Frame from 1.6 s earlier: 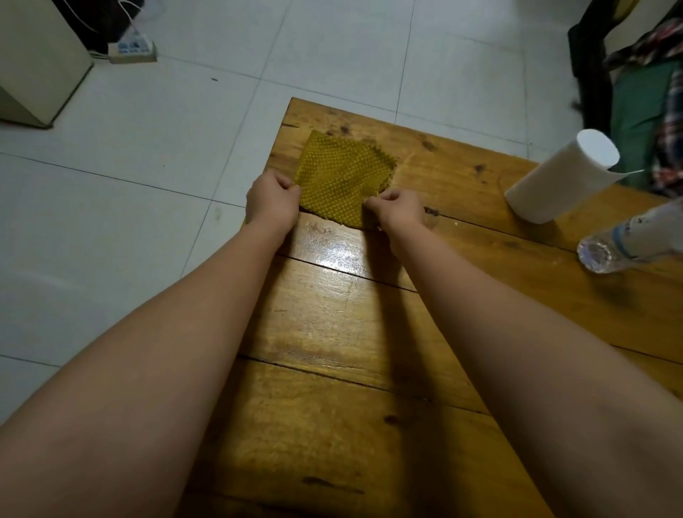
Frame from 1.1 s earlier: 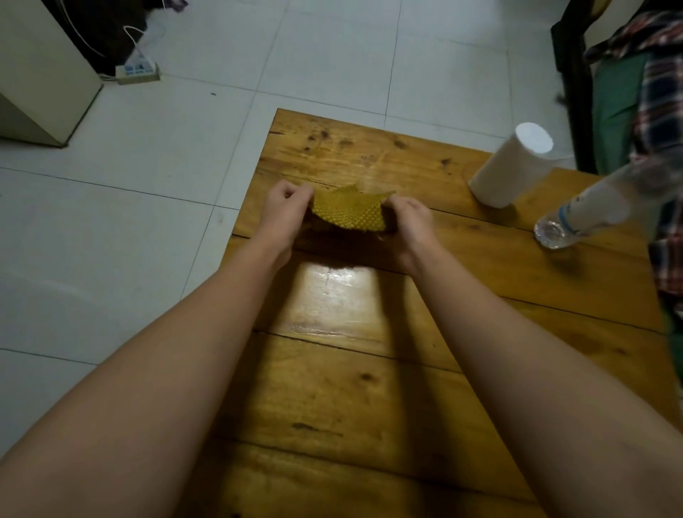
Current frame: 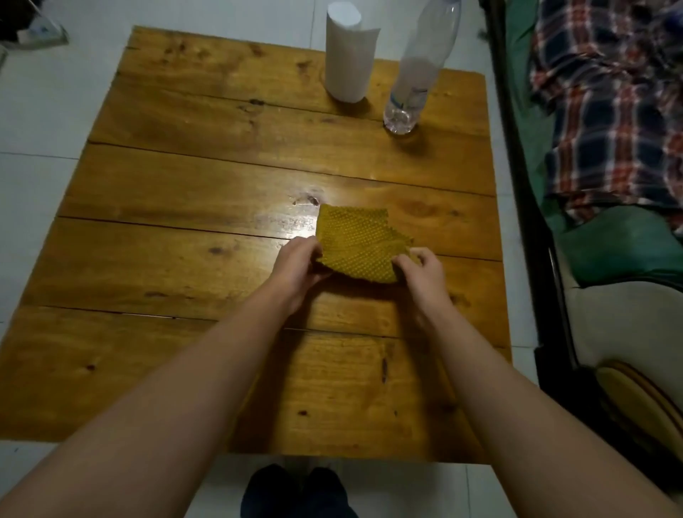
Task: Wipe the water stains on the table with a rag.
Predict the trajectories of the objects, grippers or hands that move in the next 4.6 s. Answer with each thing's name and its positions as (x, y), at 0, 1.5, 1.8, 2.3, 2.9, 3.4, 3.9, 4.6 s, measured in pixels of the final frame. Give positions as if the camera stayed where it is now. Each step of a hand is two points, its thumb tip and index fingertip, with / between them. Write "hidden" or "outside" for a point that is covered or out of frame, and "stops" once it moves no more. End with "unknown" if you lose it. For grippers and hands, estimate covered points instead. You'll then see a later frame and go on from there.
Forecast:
mustard yellow rag: (360, 245) (273, 263) (290, 288) (298, 311) (295, 318) (266, 321) (255, 324) (316, 301)
left hand: (324, 247)/(322, 248) (180, 326)/(172, 291) (179, 332)/(172, 295) (171, 344)/(170, 303) (164, 347)/(169, 304) (156, 347)/(158, 304) (153, 340)/(155, 301) (206, 299)/(214, 265)
right hand: (392, 256)/(395, 254) (241, 288)/(235, 256) (265, 306)/(263, 272) (257, 325)/(271, 286) (280, 331)/(287, 294) (236, 337)/(244, 298) (240, 336)/(244, 298) (275, 308)/(284, 273)

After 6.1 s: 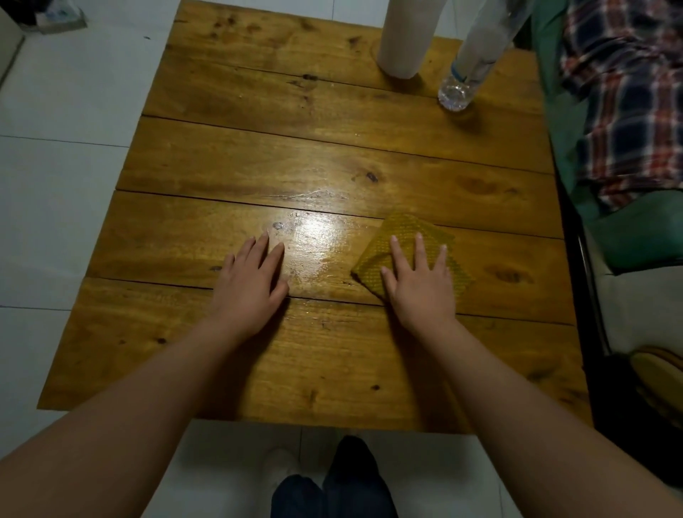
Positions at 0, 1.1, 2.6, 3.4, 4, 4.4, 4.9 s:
mustard yellow rag: (412, 260) (423, 303) (377, 259) (372, 254) (344, 201) (266, 121) (236, 62)
left hand: (288, 272)/(279, 233) (270, 288)/(262, 254) (339, 238)/(328, 225) (339, 233)/(338, 235) (306, 180)/(305, 179) (227, 105)/(224, 105) (196, 39)/(197, 44)
right hand: (382, 265)/(397, 230) (391, 303)/(412, 269) (415, 252)/(423, 230) (406, 228)/(410, 219) (381, 178)/(386, 174) (302, 98)/(299, 87) (267, 33)/(269, 24)

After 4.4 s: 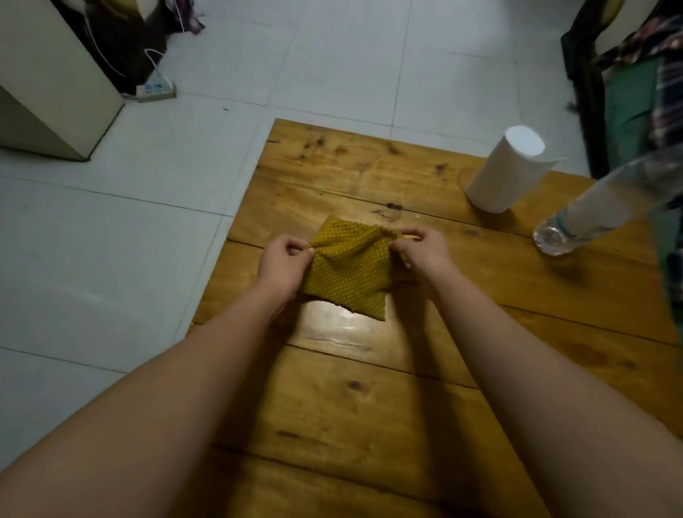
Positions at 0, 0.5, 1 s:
mustard yellow rag: (350, 264) (321, 186) (321, 174)
left hand: (313, 246)/(311, 248) (287, 166)/(287, 168) (294, 141)/(290, 146)
right hand: (391, 242)/(388, 230) (355, 160)/(358, 152) (352, 146)/(353, 139)

